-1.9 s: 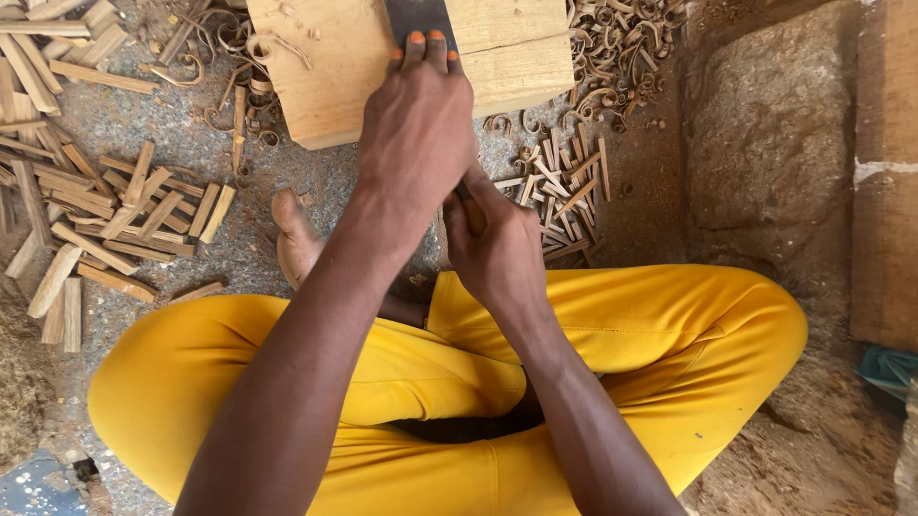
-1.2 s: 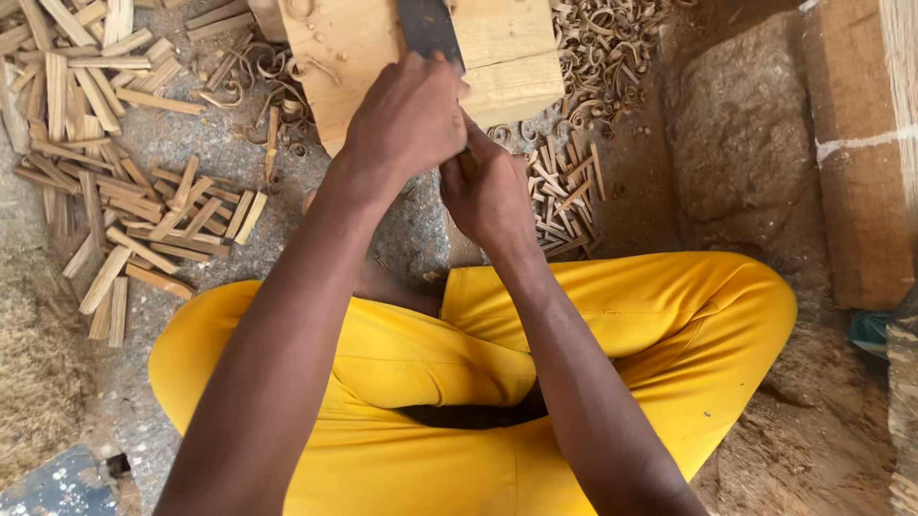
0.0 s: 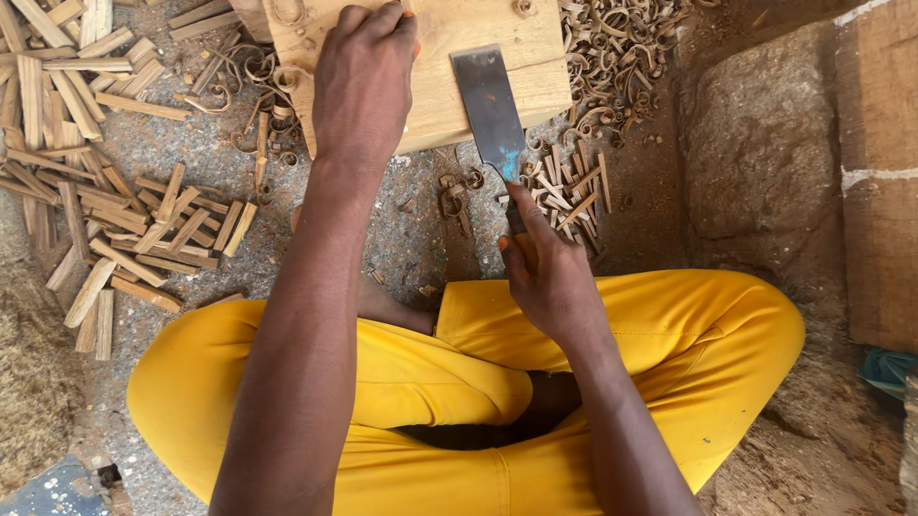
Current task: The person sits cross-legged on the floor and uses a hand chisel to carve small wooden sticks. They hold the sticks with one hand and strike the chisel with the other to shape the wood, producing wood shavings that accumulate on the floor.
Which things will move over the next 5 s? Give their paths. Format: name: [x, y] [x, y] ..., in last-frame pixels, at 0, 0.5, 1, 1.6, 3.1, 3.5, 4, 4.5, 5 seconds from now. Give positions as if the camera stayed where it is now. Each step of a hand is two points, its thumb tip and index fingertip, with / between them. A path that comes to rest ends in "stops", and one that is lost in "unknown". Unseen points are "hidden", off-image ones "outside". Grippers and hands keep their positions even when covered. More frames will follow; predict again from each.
wide flat chisel with wooden handle: [506, 158] [483, 151] [461, 151] [461, 151] [460, 148] [451, 150] [427, 97] [480, 163] [474, 150]
left hand: [412, 52]/[405, 22] [391, 55]/[411, 20] [400, 55]/[410, 14] [392, 58]/[406, 16] [393, 54]/[404, 29] [453, 140]/[449, 94] [428, 82]/[431, 35] [382, 60]/[403, 5] [377, 62]/[394, 13]
right hand: [505, 244]/[517, 181] [492, 235]/[499, 187] [472, 234]/[476, 181] [471, 235]/[476, 182] [468, 233]/[472, 181] [465, 232]/[473, 186] [432, 168]/[437, 115] [486, 242]/[493, 204] [486, 228]/[493, 184]

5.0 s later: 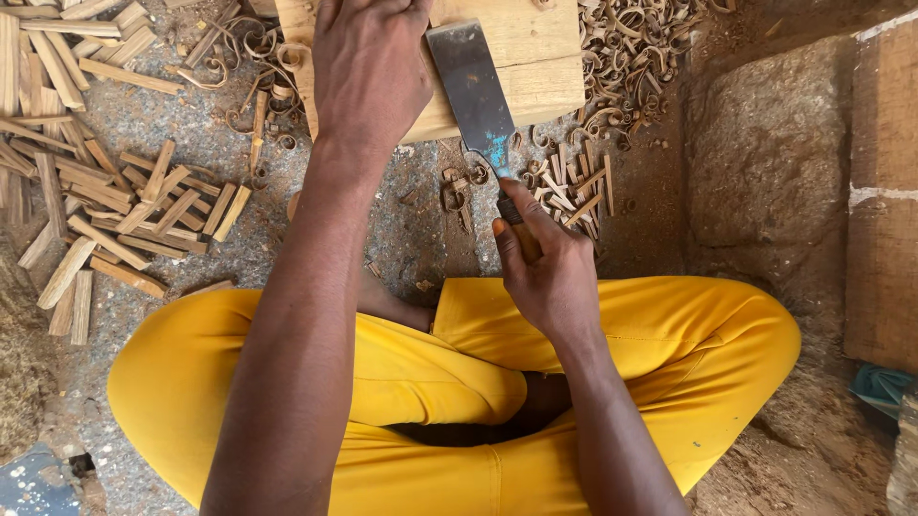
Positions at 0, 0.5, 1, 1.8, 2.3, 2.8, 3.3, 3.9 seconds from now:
wide flat chisel with wooden handle: [492, 143] [489, 139] [458, 99] [518, 153] [510, 151] [481, 160] [473, 155] [476, 155]
left hand: [393, 46]/outside [397, 45]/outside [435, 77]/[444, 29] [427, 47]/[432, 19] [423, 36]/[427, 28] [408, 49]/[426, 24] [412, 56]/[426, 27] [411, 57]/[427, 27]
right hand: [499, 225]/[509, 180] [496, 215]/[501, 171] [461, 175]/[468, 130] [512, 227]/[528, 187] [498, 239]/[521, 187] [479, 241]/[491, 191] stops

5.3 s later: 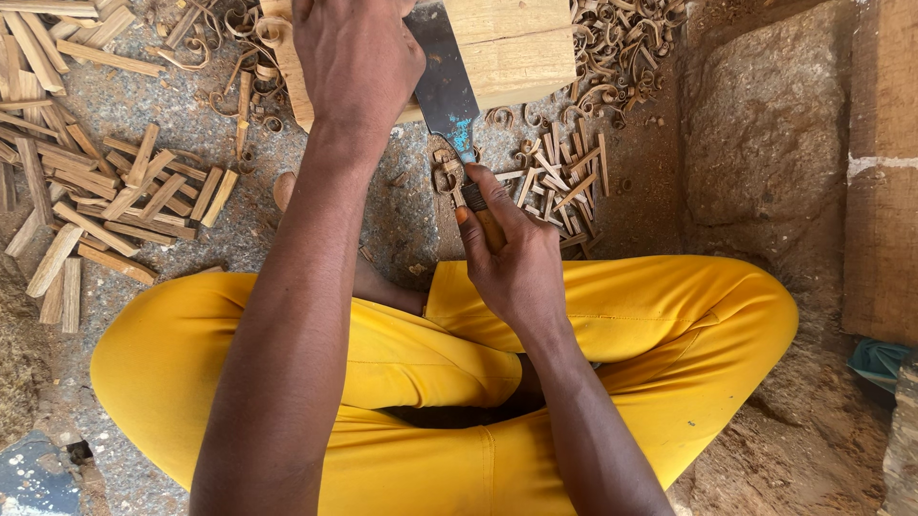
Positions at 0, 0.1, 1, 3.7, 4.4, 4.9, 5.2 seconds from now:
wide flat chisel with wooden handle: [458, 126] [460, 127] [449, 97] [472, 130] [466, 126] [463, 127] [456, 104]
right hand: [464, 216]/[473, 168] [469, 213]/[476, 170] [455, 177]/[457, 137] [481, 214]/[489, 167] [472, 210]/[483, 161] [474, 211]/[478, 164] [464, 193]/[472, 138]

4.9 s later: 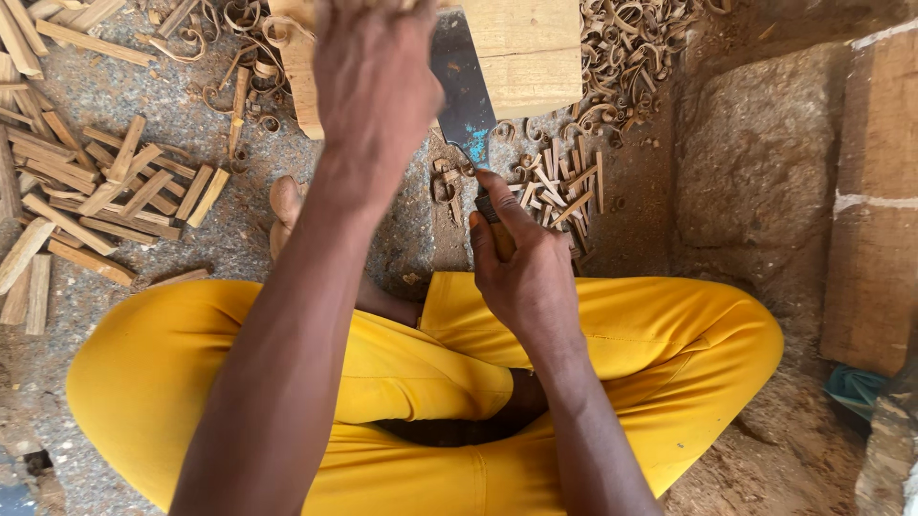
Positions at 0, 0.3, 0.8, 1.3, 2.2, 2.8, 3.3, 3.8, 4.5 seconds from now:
wide flat chisel with wooden handle: [473, 136] [466, 113] [453, 75] [492, 152] [457, 97] [500, 121] [498, 148] [482, 144] [472, 137]
left hand: [403, 47]/outside [464, 85]/[467, 36] [433, 76]/[465, 31] [376, 41]/outside [390, 54]/outside [424, 37]/outside [417, 22]/outside [387, 22]/outside [387, 31]/[416, 21]
right hand: [479, 221]/[486, 174] [472, 202]/[483, 148] [457, 158]/[462, 108] [487, 227]/[506, 175] [460, 179]/[468, 131] [490, 201]/[513, 159] [489, 229]/[508, 179] [482, 233]/[495, 182] [477, 218]/[484, 165]

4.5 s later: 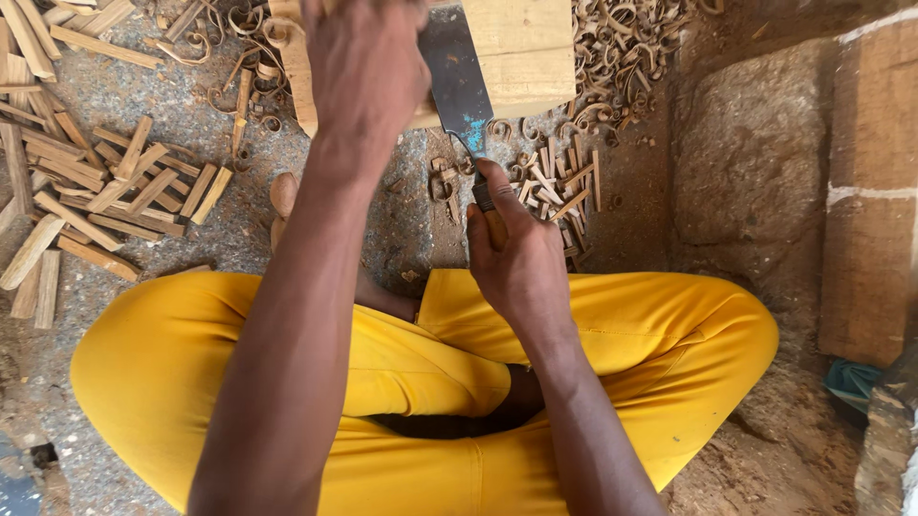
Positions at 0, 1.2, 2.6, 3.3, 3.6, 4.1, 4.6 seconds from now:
wide flat chisel with wooden handle: [470, 129] [507, 144] [506, 139] [509, 140] [505, 137] [501, 135] [507, 140]
left hand: [389, 31]/[417, 21] outside [568, 82]/[560, 75] [551, 89]/[560, 80] [551, 90]/[568, 73] [586, 165]/[607, 152] [270, 11]/outside
right hand: [476, 208]/[482, 157] [501, 227]/[515, 186] [486, 225]/[515, 164] [487, 225]/[514, 161] [486, 226]/[510, 162] [486, 225]/[489, 211] [483, 223]/[513, 163]

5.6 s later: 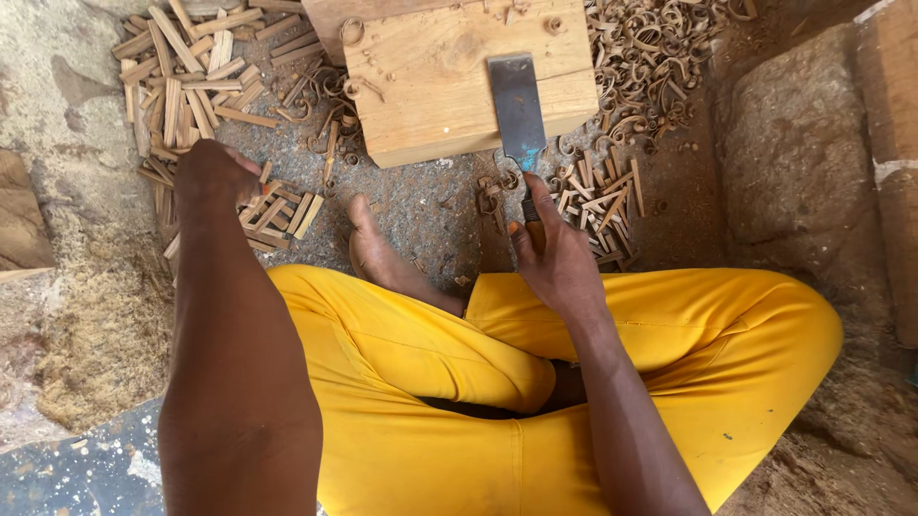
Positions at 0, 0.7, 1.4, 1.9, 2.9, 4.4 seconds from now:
short pale wooden stick: hidden [321, 79] [457, 65] [453, 85] [427, 55] [456, 27]
left hand: [261, 187]/[255, 174] [320, 93]/[314, 33] [461, 77]/[462, 51] [457, 72]/[462, 43] [441, 82]/[425, 2] [445, 74]/[454, 51]

